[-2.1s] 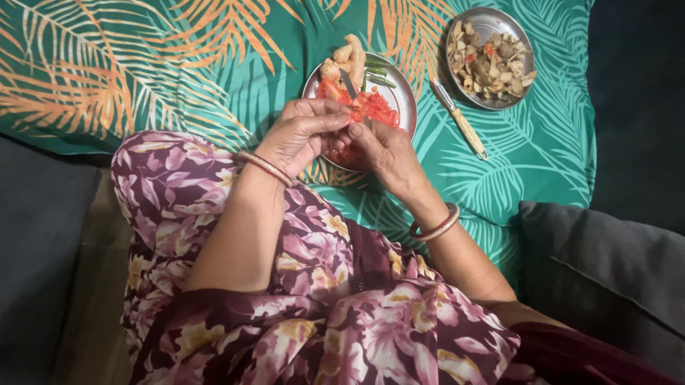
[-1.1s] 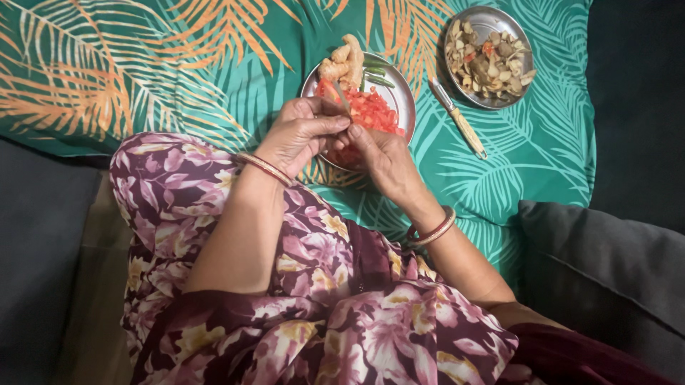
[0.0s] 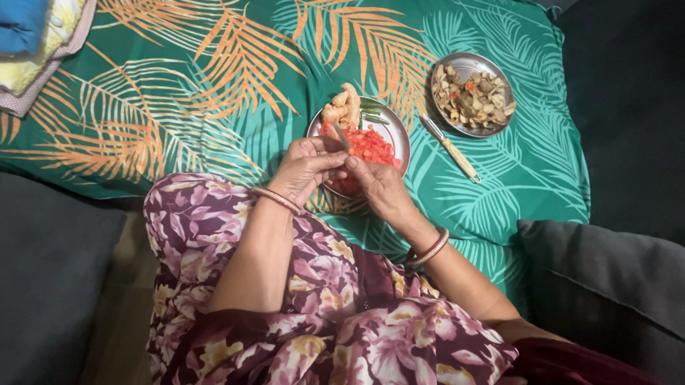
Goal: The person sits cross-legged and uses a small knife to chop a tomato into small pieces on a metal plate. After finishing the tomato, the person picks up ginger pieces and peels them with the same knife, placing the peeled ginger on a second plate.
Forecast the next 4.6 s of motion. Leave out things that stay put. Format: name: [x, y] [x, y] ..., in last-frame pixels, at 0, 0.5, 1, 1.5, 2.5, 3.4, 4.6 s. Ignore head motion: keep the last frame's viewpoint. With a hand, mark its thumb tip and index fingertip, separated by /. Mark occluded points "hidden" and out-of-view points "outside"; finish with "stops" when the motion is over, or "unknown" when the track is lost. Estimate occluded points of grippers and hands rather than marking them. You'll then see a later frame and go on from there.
small kitchen knife: [347, 144] [352, 142] [347, 148] [350, 147] [347, 150] [373, 123] [389, 142]
left hand: [341, 155]/[343, 149] [340, 151]/[343, 149] [341, 155]/[342, 150] [343, 157]/[346, 154] [344, 156]/[344, 153] [355, 139]/[356, 132] [316, 141]/[313, 107]
right hand: [354, 159]/[343, 179] [354, 158]/[361, 176] [355, 158]/[349, 175] [356, 162]/[350, 177] [352, 162]/[352, 181] [391, 130]/[386, 148] [377, 149]/[382, 148]

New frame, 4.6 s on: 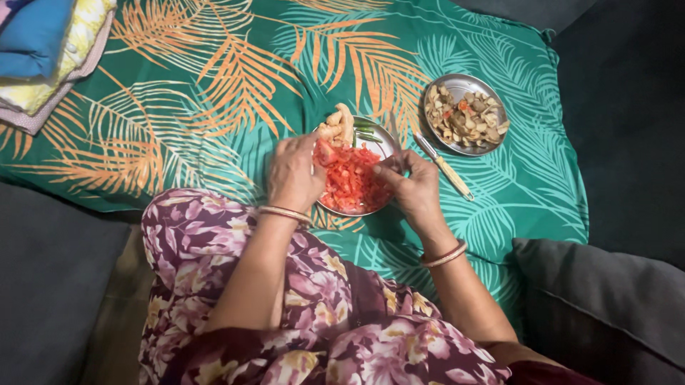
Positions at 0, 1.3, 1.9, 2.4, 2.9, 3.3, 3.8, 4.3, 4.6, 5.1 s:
small kitchen knife: [390, 163] [371, 162] [367, 159] [364, 163] [350, 167] [359, 164] [356, 165] [346, 171] [357, 165] [350, 165]
tomato wedge: [323, 153] [352, 163] [350, 164] [346, 168] [339, 170] stops
left hand: [318, 161]/[316, 129] [342, 172]/[341, 149] [343, 175]/[347, 153] [340, 170]/[344, 156] [339, 168]/[339, 157] [341, 168]/[342, 162] [339, 168]/[338, 165] stops
right hand: [378, 169]/[383, 167] [360, 181]/[380, 187] [364, 172]/[372, 190] [355, 179]/[372, 194] [354, 178]/[354, 191] [350, 180]/[366, 192] [350, 179]/[369, 192] [351, 180]/[352, 194] [347, 180]/[371, 188] [349, 177]/[363, 192]

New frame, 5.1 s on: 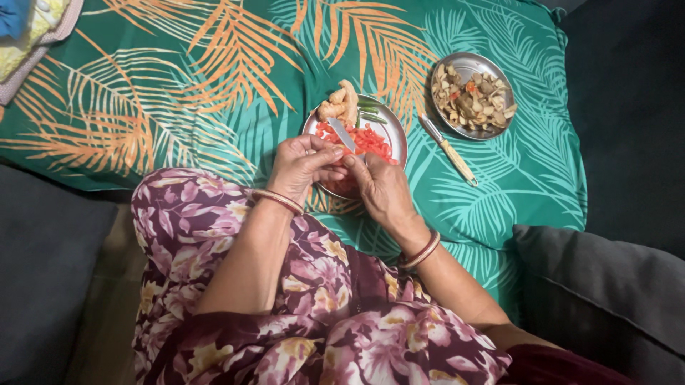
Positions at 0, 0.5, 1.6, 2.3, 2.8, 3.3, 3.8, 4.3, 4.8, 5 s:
small kitchen knife: [350, 145] [371, 127] [349, 150] [353, 148] [352, 147] [363, 139] [349, 148] [357, 139] stops
tomato wedge: [340, 153] [323, 137] [337, 154] [351, 156] [351, 154] [354, 152] [347, 156] [352, 150] stops
left hand: [335, 149]/[333, 150] [321, 134]/[318, 129] [337, 148]/[343, 136] [338, 148]/[344, 136] [341, 150]/[348, 140] [341, 151]/[351, 137] [338, 150]/[344, 138] [341, 148]/[342, 145] [339, 150]/[340, 141] [342, 151]/[346, 143]
right hand: [349, 159]/[362, 175] [394, 136]/[381, 140] [349, 162]/[365, 173] [355, 161]/[349, 170] [351, 162]/[353, 170] [351, 164]/[359, 162] [353, 162]/[356, 177] [348, 162]/[374, 168] [352, 160]/[373, 169] [347, 163]/[376, 168]

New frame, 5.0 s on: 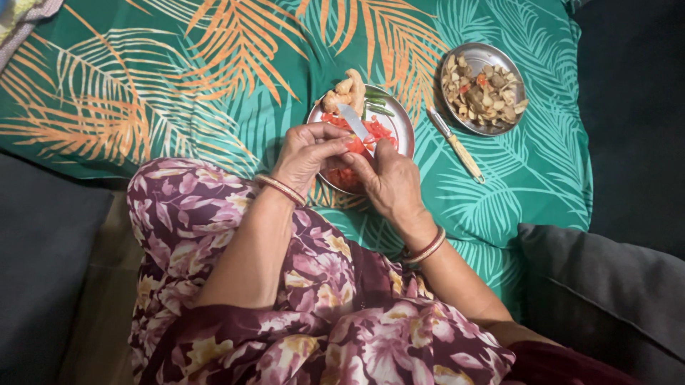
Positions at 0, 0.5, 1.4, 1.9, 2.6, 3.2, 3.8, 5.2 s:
small kitchen knife: [362, 133] [351, 140] [386, 119] [364, 137] [360, 134] [361, 129] [361, 131] [383, 128]
tomato wedge: [354, 144] [345, 147] [347, 138] [351, 140] [354, 144] [355, 144] [356, 141] [342, 137]
left hand: [344, 143]/[348, 136] [344, 143]/[348, 138] [344, 135]/[344, 127] [350, 140]/[351, 132] [341, 140]/[349, 132] [345, 140]/[352, 136] [343, 137]/[349, 130] [340, 136]/[340, 122]
right hand: [349, 156]/[378, 161] [354, 152]/[368, 169] [383, 141]/[391, 131] [354, 149]/[380, 164] [355, 156]/[356, 166] [356, 156]/[371, 169] [356, 155]/[368, 166] [395, 127]/[394, 137]

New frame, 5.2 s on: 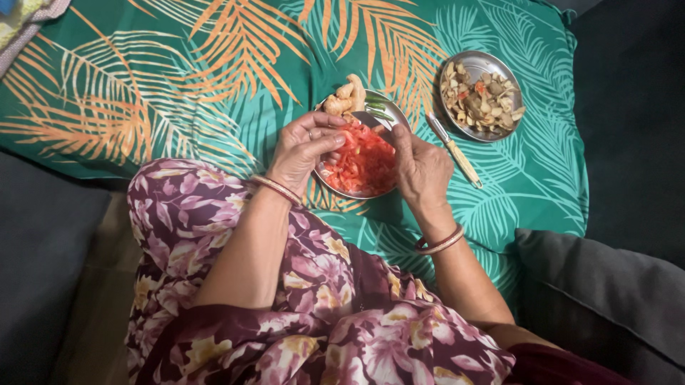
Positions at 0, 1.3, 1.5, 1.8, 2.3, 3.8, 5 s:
small kitchen knife: [383, 130] [362, 137] [362, 134] [352, 143] [361, 136] [366, 126] [359, 132]
tomato wedge: [342, 139] [354, 145] [357, 146] [349, 151] [356, 147] [363, 142] [361, 144]
left hand: [340, 138]/[340, 124] [346, 142]/[349, 138] stops
right hand: [395, 129]/[394, 140] [354, 156]/[377, 171] [351, 157]/[377, 169] [351, 156]/[366, 173] [350, 159]/[373, 166] [364, 147]/[361, 162] [360, 157]/[360, 171]

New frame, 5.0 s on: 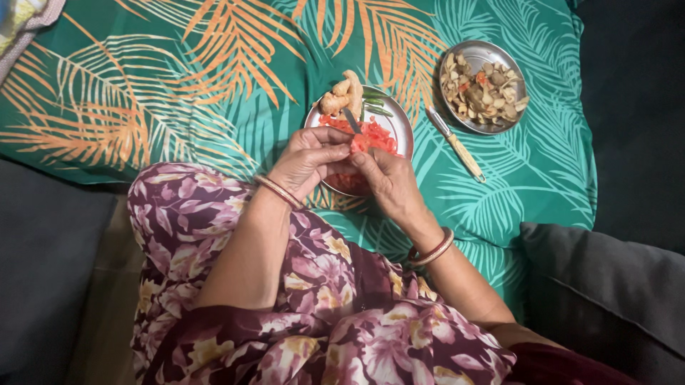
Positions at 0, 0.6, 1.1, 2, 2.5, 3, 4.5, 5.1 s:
right hand: [359, 156]/[360, 170] [356, 155]/[376, 172] [358, 153]/[371, 177] [360, 153]/[376, 169] [364, 152]/[340, 168] [354, 155]/[353, 167] [353, 163]/[367, 177] [350, 166]/[375, 171]

